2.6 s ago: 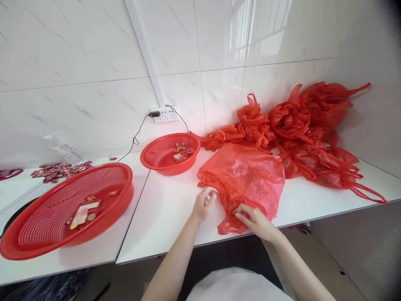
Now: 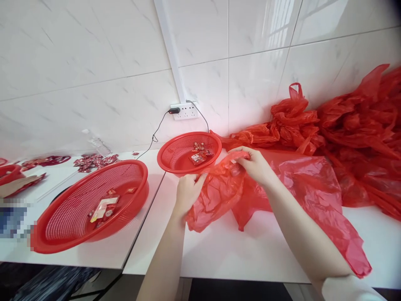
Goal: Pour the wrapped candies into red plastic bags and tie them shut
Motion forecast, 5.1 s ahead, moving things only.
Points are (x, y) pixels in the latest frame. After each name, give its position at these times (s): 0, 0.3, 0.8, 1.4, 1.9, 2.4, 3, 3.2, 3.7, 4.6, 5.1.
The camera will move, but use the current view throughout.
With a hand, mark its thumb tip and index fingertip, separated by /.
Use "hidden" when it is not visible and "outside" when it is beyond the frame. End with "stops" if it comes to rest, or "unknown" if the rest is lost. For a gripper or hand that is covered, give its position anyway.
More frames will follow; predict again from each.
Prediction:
red plastic colander basket: (189, 152) (189, 152) (189, 152) (189, 152) (189, 155) (189, 144) (205, 143) (200, 142) (179, 141) (208, 136) (194, 147)
small red plastic bag: (214, 192) (210, 200) (215, 186) (210, 201) (206, 205) (196, 206) stops
bunch of wrapped candies: (200, 154) (200, 154) (200, 154) (200, 154) (200, 154) (202, 145) (206, 167) (203, 166) (193, 166) (206, 176) (199, 192)
left hand: (205, 174)/(199, 188) (209, 178)/(204, 184) (216, 200)/(222, 197) (195, 206)/(194, 206) (185, 168)/(189, 174) (187, 181)/(188, 178) (192, 184)/(189, 181) (190, 183)/(187, 180) (182, 180)/(182, 177) (196, 183)/(200, 179) (186, 179)/(189, 176)
right hand: (235, 159)/(228, 155) (259, 184)/(257, 185) (221, 190)/(217, 189) (227, 192)/(222, 188) (216, 202)/(210, 195) (201, 176)/(197, 170) (213, 177)/(207, 167) (211, 171)/(206, 164) (204, 185)/(198, 176) (200, 180)/(203, 156) (206, 187)/(195, 179)

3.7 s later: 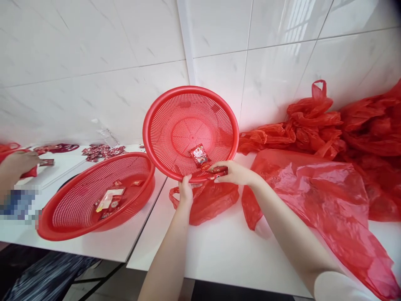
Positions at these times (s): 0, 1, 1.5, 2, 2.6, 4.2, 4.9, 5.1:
red plastic colander basket: (190, 135) (222, 130) (206, 142) (209, 129) (213, 107) (104, 183) stops
small red plastic bag: (210, 202) (210, 202) (210, 202) (210, 202) (210, 202) (213, 192) (221, 196) (255, 186)
bunch of wrapped candies: (204, 161) (217, 172) (209, 189) (210, 194) (212, 192) (212, 192) hidden hidden
left hand: (190, 175)/(190, 172) (206, 179)/(209, 175) (195, 175)/(198, 172) unknown
right hand: (215, 182)/(208, 172) (209, 176)/(214, 151) (216, 185)/(204, 176) (214, 192)/(206, 183) (235, 139)/(235, 143) (146, 197)/(145, 196) (248, 144)/(245, 141) (277, 130)/(280, 119)

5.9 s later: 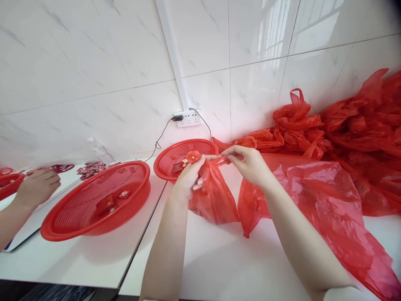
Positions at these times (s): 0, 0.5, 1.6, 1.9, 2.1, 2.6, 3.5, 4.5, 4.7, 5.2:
small red plastic bag: (212, 192) (213, 184) (218, 192) (216, 196) (218, 190) (227, 193) (343, 134) (369, 166) stops
large red plastic bag: (310, 196) (310, 196) (310, 196) (310, 196) (310, 196) (310, 196) (310, 196) (252, 180) (256, 181) (265, 177)
left hand: (206, 155)/(213, 158) (215, 172)/(219, 164) (211, 164)/(220, 167) (208, 161)/(209, 178) (211, 164)/(204, 180) (206, 177)/(202, 187) (272, 216)/(256, 202) (218, 181)/(217, 170) (230, 184)/(242, 168) unknown
right hand: (229, 155)/(222, 155) (232, 166)/(226, 167) (226, 153)/(230, 155) (234, 150)/(236, 147) (237, 145)/(240, 148) (253, 139)/(255, 149) (371, 135)/(386, 129) (237, 190)/(232, 175) unknown

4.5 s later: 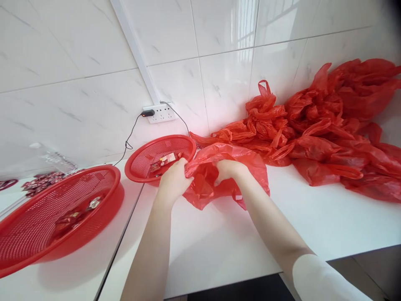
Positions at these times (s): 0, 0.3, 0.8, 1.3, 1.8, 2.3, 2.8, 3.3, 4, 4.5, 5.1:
small red plastic bag: hidden hidden hidden (203, 203) (191, 238) (192, 191) (194, 191) (203, 192) (206, 182) (192, 205) (188, 210)
large red plastic bag: (227, 173) (228, 174) (231, 171) (246, 139) (251, 171) (258, 182) stops
left hand: (194, 178)/(193, 167) (204, 180)/(216, 162) unknown

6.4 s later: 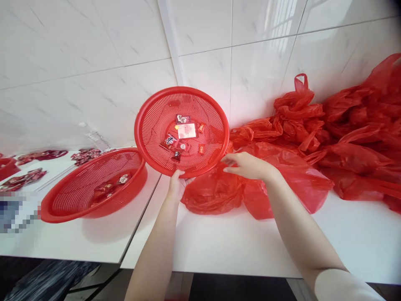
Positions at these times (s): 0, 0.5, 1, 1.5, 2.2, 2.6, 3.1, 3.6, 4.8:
red plastic colander basket: (95, 186) (95, 186) (95, 186) (95, 186) (95, 186) (95, 186) (95, 186) (95, 186) (144, 164)
red plastic colander basket: (182, 132) (204, 124) (198, 125) (191, 120) (191, 120) (214, 120) (184, 124) (170, 120) (209, 100)
bunch of wrapped candies with a pale packet: (183, 137) (207, 158) (201, 167) (201, 169) (207, 179) (213, 187) (213, 188) (211, 192) (211, 192)
left hand: (184, 171)/(186, 168) (195, 176)/(198, 170) (190, 174)/(190, 167) (186, 173)/(188, 165) (188, 173)/(186, 165) (201, 177)/(201, 168) (185, 171)/(187, 165) (179, 169)/(179, 166) (159, 171)/(156, 173)
right hand: (226, 169)/(219, 164) (212, 175)/(216, 149) (216, 168)/(212, 169) (214, 172)/(213, 175) (212, 163)/(203, 160) (204, 173)/(202, 154) (207, 171)/(201, 167) (212, 159)/(212, 163) (239, 129)/(233, 135)

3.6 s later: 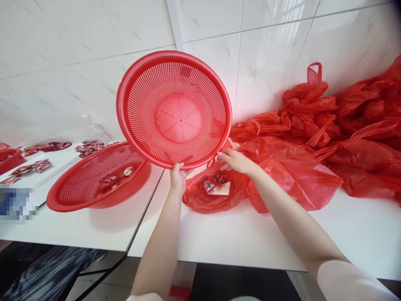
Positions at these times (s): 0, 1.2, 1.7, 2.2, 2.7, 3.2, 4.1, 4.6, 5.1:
red plastic colander basket: (100, 178) (147, 156) (167, 148) (182, 143) stops
red plastic colander basket: (174, 110) (218, 88) (108, 167) (79, 227) (87, 194) stops
small red plastic bag: (215, 190) (215, 190) (215, 190) (215, 190) (215, 190) (217, 188) (221, 182) (223, 165) (229, 183)
left hand: (183, 163)/(183, 159) (163, 164)/(160, 166) unknown
right hand: (217, 153)/(216, 157) (247, 121)/(240, 128) (205, 158)/(198, 165) (141, 199)/(139, 207) (152, 199)/(146, 196) (237, 154)/(240, 158) (245, 140)/(247, 145) (241, 133)/(250, 108) (229, 148)/(221, 143)

